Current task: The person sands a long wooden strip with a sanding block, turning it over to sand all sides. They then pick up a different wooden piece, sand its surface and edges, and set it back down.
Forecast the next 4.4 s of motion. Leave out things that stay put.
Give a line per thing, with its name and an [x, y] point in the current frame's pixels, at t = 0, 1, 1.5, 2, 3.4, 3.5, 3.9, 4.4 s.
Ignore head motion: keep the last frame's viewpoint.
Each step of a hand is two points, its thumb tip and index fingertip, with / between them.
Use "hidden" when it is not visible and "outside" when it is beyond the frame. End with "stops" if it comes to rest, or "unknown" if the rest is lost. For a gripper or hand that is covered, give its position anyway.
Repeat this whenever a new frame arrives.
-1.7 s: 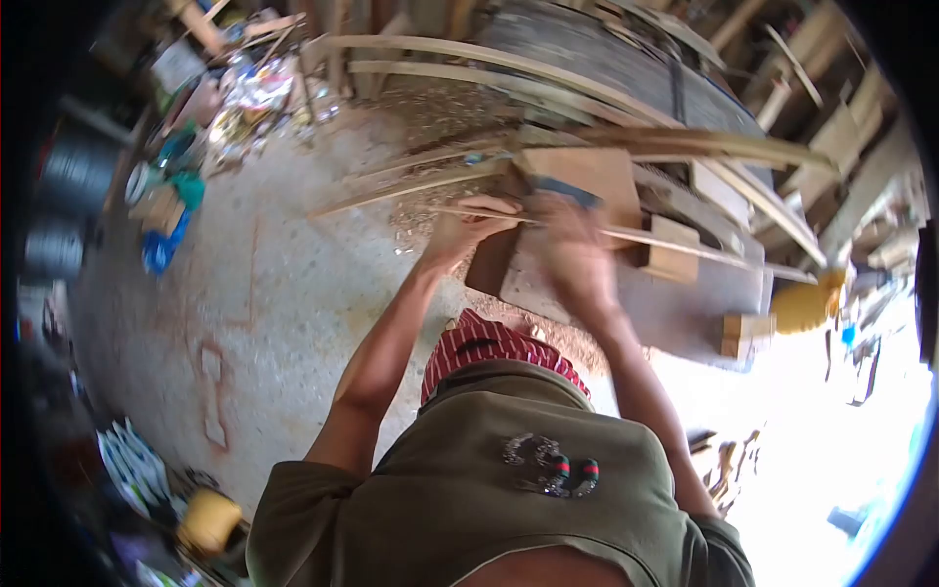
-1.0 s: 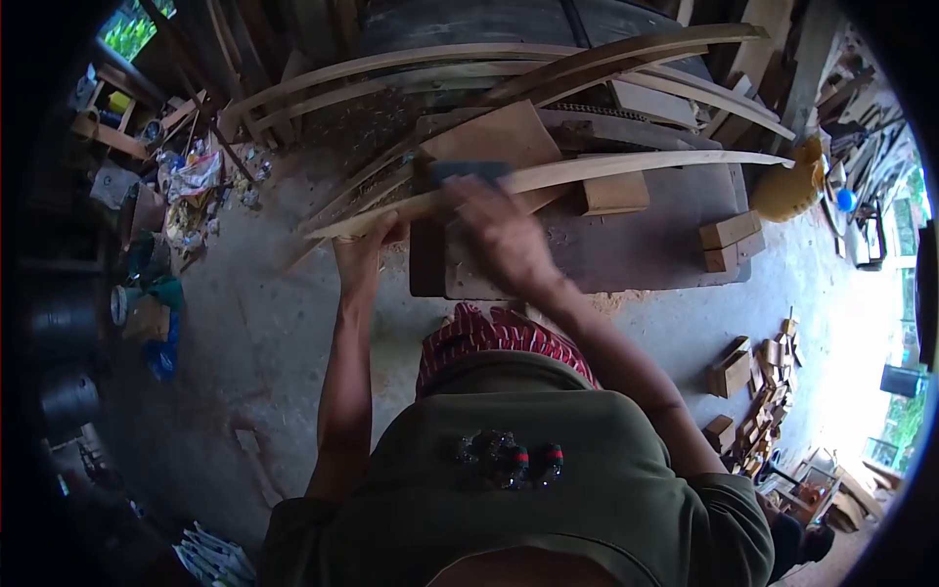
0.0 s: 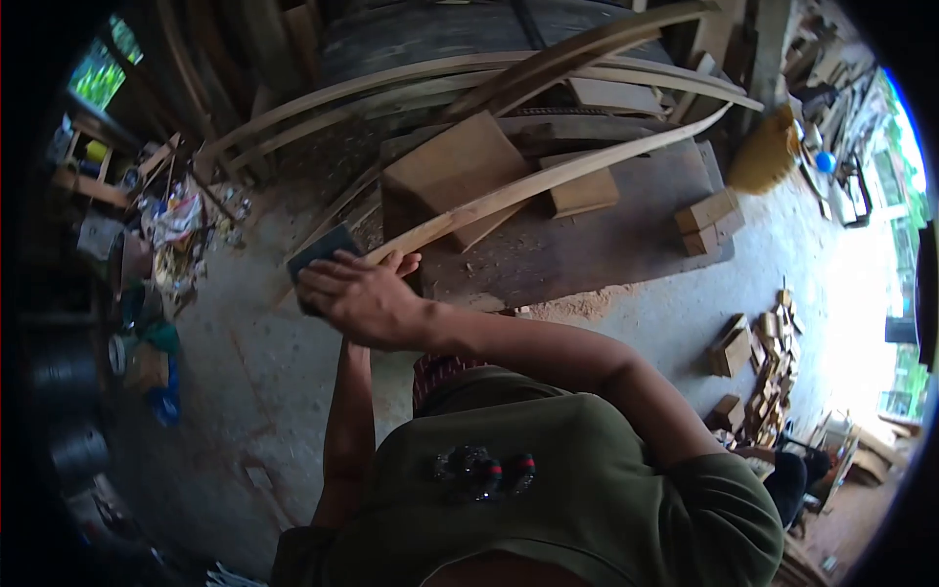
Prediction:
dark sanding block: [324, 255] [594, 170] [635, 137] [575, 157] [559, 176] [564, 175] [613, 171] [531, 182]
long pale wooden strip: [514, 192] [508, 187] [511, 187] [516, 191] [522, 206] [526, 202] [520, 207] [498, 226]
left hand: [388, 252]/[390, 243] [423, 218]/[408, 186] [433, 236]/[435, 212] [423, 235]/[434, 208] [414, 240]/[433, 207] [410, 239]/[430, 207] [427, 262]/[453, 213] [446, 278]/[447, 250]
right hand: [363, 288]/[336, 257] [571, 204]/[572, 172] [627, 169]/[629, 140] [566, 190]/[559, 161] [541, 216]/[531, 182] [550, 213]/[542, 181] [596, 192]/[594, 167] [532, 230]/[513, 196]

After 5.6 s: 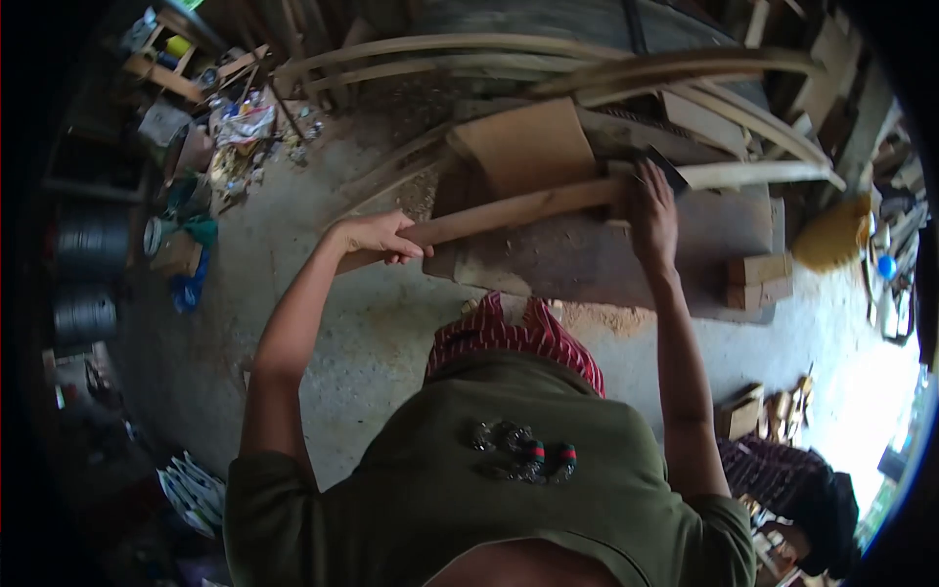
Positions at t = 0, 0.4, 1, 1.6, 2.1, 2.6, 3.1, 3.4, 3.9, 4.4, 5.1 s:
dark sanding block: [662, 172] [467, 199] [615, 165] [652, 181] [601, 189] [630, 185] [722, 195] [598, 192] [563, 195] [583, 193] [695, 188]
long pale wooden strip: [536, 205] [545, 200] [559, 203] [571, 199] [550, 213] [560, 208] [552, 203] [542, 207] [517, 221] [530, 219] [509, 218]
left hand: [423, 259]/[430, 258] [441, 242]/[423, 245] [374, 249]/[362, 248] [548, 204]/[559, 177] [540, 219]/[545, 215] [547, 215]/[540, 208] [539, 221]/[521, 195] [539, 220]/[530, 197] [511, 228]/[500, 223] [513, 223]/[497, 223] [443, 241]/[442, 231]
right hand: [637, 194]/[640, 164] [482, 234]/[461, 199] [593, 201]/[588, 175] [628, 202]/[635, 173] [586, 228]/[580, 193] [615, 218]/[607, 191] [708, 213]/[712, 189] [583, 227]/[570, 194] [550, 234]/[536, 200] [569, 235]/[556, 201] [672, 215]/[674, 181]

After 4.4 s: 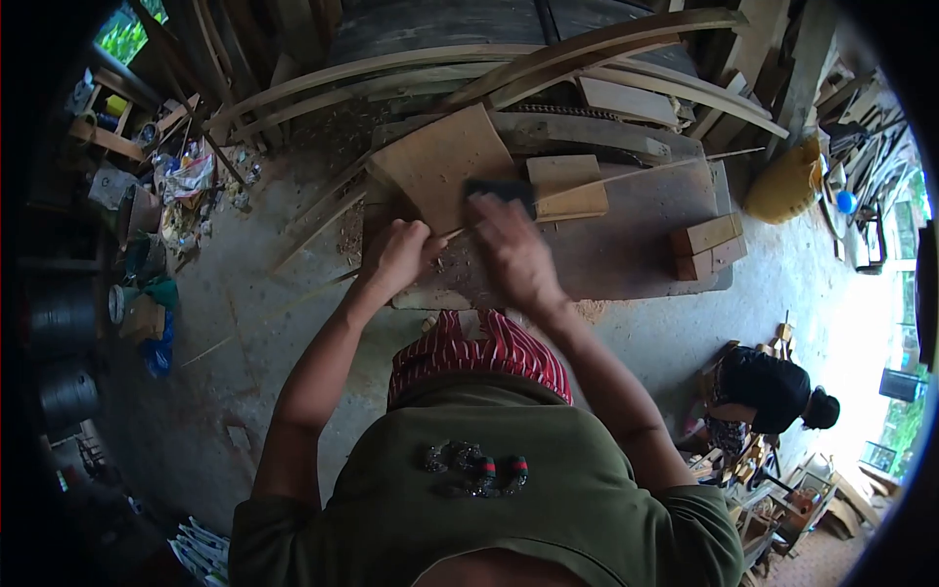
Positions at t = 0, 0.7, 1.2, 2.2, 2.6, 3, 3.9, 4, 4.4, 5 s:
dark sanding block: [499, 198] [620, 168] [614, 172] [592, 172] [611, 177] [564, 171] [586, 166] [630, 156] [627, 174] [582, 167]
long pale wooden strip: [455, 233] [436, 235] [424, 233] [452, 236] [467, 216] [465, 232] [458, 232] [448, 233] [449, 241] [436, 240]
left hand: [439, 241]/[424, 243] [375, 271]/[374, 261] [347, 276]/[365, 240] [346, 296]/[343, 302] [448, 235]/[444, 216] [443, 248]/[431, 245] [386, 275]/[381, 280] [379, 274]/[374, 279] [356, 284]/[354, 281] [338, 297]/[338, 302]
right hand: [493, 242]/[473, 212] [600, 200]/[597, 165] [591, 192]/[595, 167] [575, 195]/[571, 162] [585, 200]/[587, 171] [549, 214]/[541, 176] [579, 192]/[565, 162] [612, 177]/[606, 148] [608, 202]/[606, 169] [566, 198]/[558, 168]

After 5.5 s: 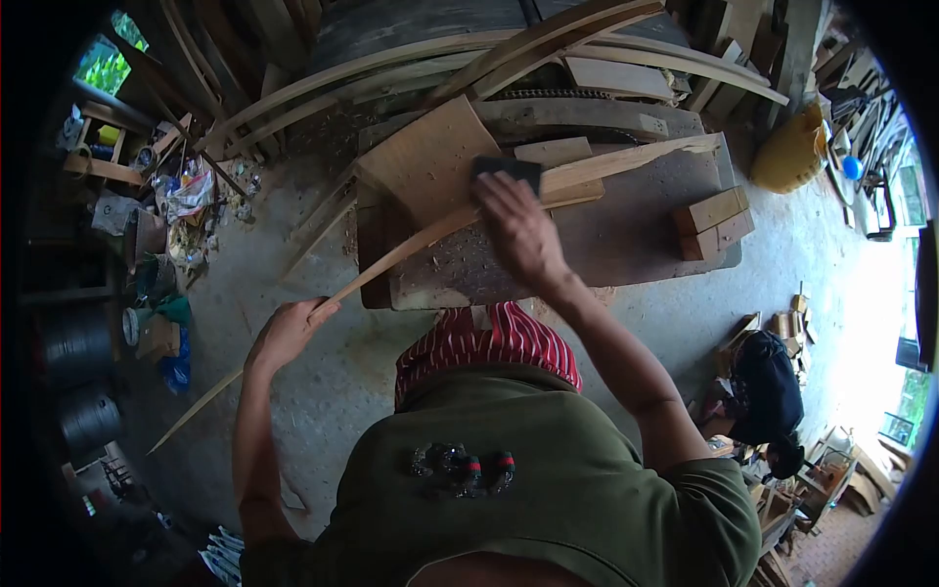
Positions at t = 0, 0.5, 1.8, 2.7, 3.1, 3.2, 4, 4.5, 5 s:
dark sanding block: [506, 176] [485, 186] [633, 161] [614, 131] [635, 137] [633, 138] [487, 190] [517, 154] [589, 145]
long pale wooden strip: [418, 242] [422, 231] [408, 253] [416, 237] [417, 226] [420, 218] [433, 244] [433, 242] [449, 232]
left hand: [332, 306]/[332, 306] [339, 296]/[336, 297] [393, 275]/[382, 264] [378, 267]/[374, 268] [390, 253]/[389, 231] [395, 254]/[396, 217] [397, 275]/[412, 276] [398, 272]/[409, 271] [388, 281]/[402, 277]
right hand: [501, 213]/[481, 187] [477, 232]/[451, 207] [610, 181]/[606, 153] [592, 151]/[578, 124] [616, 146]/[612, 130] [610, 151]/[607, 128] [488, 228]/[464, 207] [514, 200]/[494, 175] [579, 196]/[569, 157]

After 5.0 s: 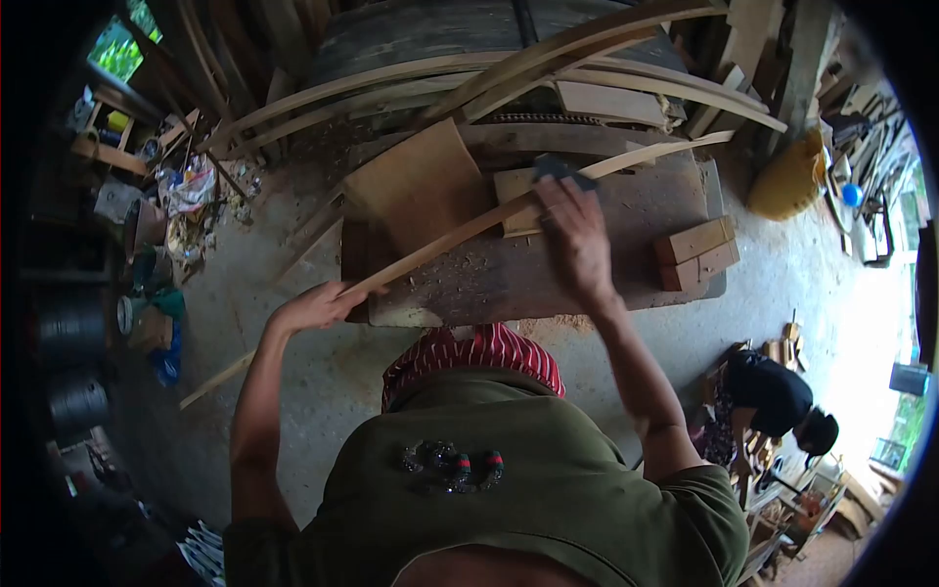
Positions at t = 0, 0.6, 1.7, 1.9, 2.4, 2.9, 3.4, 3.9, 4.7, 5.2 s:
dark sanding block: [565, 175] [580, 168] [650, 202] [603, 235] [607, 254] stops
long pale wooden strip: [425, 254] [413, 251] [416, 198] [389, 129] [83, 368] [185, 393] [350, 142] [374, 167] [324, 194] [324, 194]
left hand: [364, 298]/[379, 295] [315, 312]/[319, 299] [279, 304]/[281, 276] [282, 277]/[277, 241] unknown
right hand: [552, 225]/[543, 187] [567, 206]/[559, 172] [631, 220]/[640, 192] [567, 255]/[593, 216] [370, 322]/[342, 261] [227, 311]/[200, 296] [315, 158]/[310, 143] [317, 201]/[314, 191] [185, 206]/[186, 199] [156, 192]/[158, 187]

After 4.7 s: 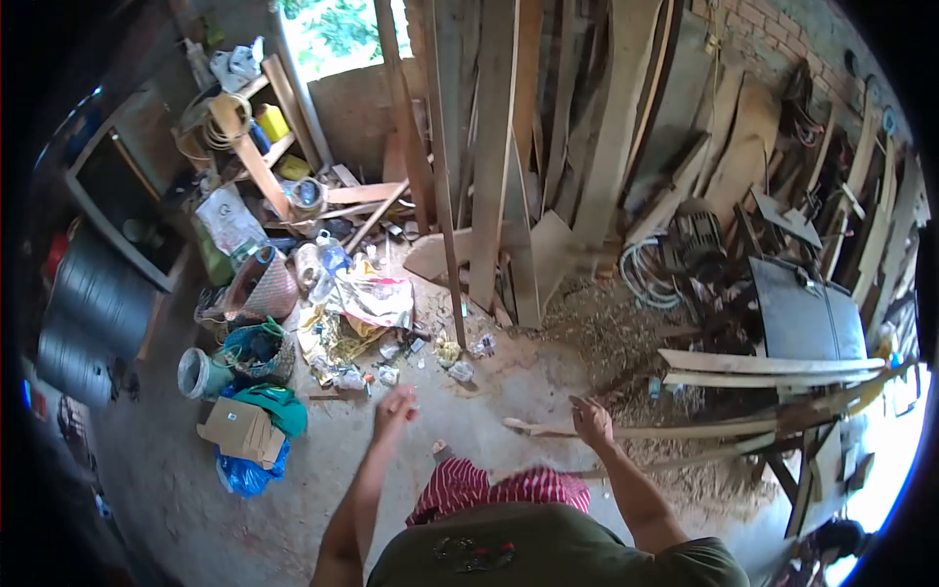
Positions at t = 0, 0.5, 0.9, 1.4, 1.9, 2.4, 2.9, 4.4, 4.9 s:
long brown curved wooden slat: [440, 154] [440, 154] [440, 154] [434, 101] [380, 148] [184, 377] [231, 529] outside [749, 492]
left hand: [410, 397]/[411, 388] [326, 371]/[332, 373] [329, 336]/[333, 341] [361, 303]/[363, 302] [293, 221]/[299, 217] [75, 359]/[63, 321] unknown
right hand: [575, 410]/[573, 398] [471, 338]/[468, 328] [420, 164]/[420, 155] [421, 96]/[426, 99] [352, 147]/[356, 142] [226, 400]/[204, 364] [441, 476]/[447, 474] unknown

